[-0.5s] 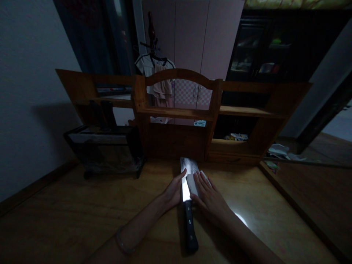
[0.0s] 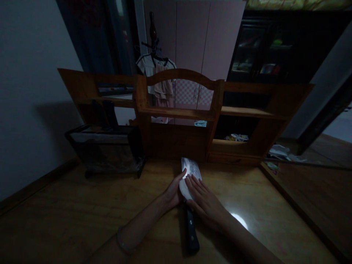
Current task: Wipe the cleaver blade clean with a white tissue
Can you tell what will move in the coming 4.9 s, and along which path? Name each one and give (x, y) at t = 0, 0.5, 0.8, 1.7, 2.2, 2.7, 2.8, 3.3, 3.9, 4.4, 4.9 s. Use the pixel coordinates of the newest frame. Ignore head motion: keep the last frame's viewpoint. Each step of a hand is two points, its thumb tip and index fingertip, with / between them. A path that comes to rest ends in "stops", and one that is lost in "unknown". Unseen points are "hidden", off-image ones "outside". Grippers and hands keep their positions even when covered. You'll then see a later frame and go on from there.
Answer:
white tissue: (188, 188) (194, 182) (190, 187) (194, 187) (187, 186) (189, 186) (189, 186) (191, 183) (191, 183) (200, 180) (202, 179)
right hand: (189, 203)/(187, 180) (192, 197)/(194, 174) (190, 202)/(189, 179) (189, 205)/(186, 182) (194, 200)/(186, 186) (192, 200)/(188, 181) (192, 200)/(188, 180) (190, 203)/(188, 182) (192, 201)/(191, 178) (192, 196)/(192, 176) (194, 194)/(199, 173)

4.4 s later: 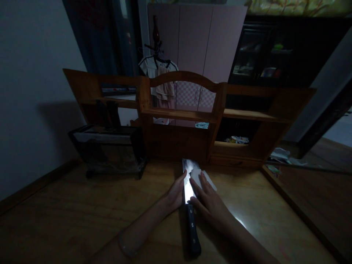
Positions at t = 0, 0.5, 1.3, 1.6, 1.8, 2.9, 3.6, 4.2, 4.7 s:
white tissue: (202, 182) (204, 181) (207, 183) (194, 181) (193, 184) (193, 183) (189, 185) (200, 176) (196, 183)
right hand: (195, 199)/(194, 179) (196, 196)/(201, 175) (196, 195)/(199, 175) (191, 207)/(185, 186) (194, 201)/(192, 179) (199, 199)/(192, 183) (195, 200)/(189, 181) (199, 191)/(201, 171) (195, 198)/(193, 178)

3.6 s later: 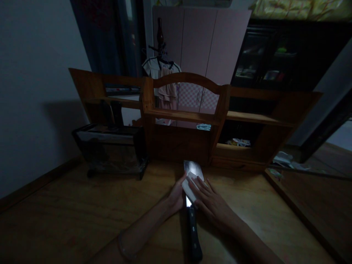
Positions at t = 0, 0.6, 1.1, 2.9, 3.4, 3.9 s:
steel cleaver with black handle: (191, 201) (191, 201) (191, 200) hidden (185, 191) (185, 191)
white tissue: (191, 187) (202, 179) (198, 185) (197, 188) (184, 204) (183, 207)
right hand: (197, 203)/(191, 183) (201, 194)/(204, 173) (197, 200)/(195, 180) (207, 199)/(198, 182) (196, 212)/(181, 196) (195, 218)/(178, 206)

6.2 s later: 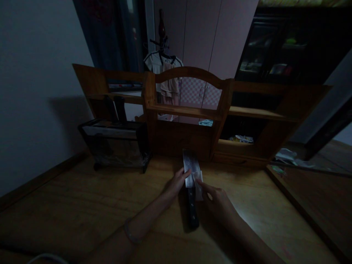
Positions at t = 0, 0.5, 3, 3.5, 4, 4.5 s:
white tissue: (198, 186) (200, 186) (188, 187) (189, 202) (208, 209) (192, 203)
right hand: (206, 193)/(196, 180) (210, 190)/(203, 181) (198, 205)/(186, 188) (194, 213)/(181, 202) (213, 203)/(204, 209) (204, 211)/(189, 205)

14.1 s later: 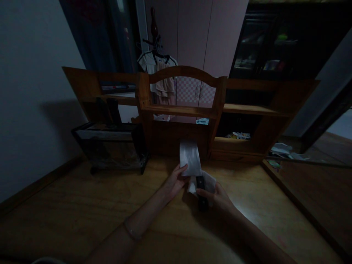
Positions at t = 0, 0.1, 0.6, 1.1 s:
steel cleaver with black handle: (194, 171) (194, 171) (190, 173) (188, 176)
white tissue: (205, 183) (204, 184) (204, 186) (193, 184)
right hand: (199, 189)/(199, 179) (198, 190)/(198, 179) (208, 178)/(202, 180) (196, 198)/(187, 182)

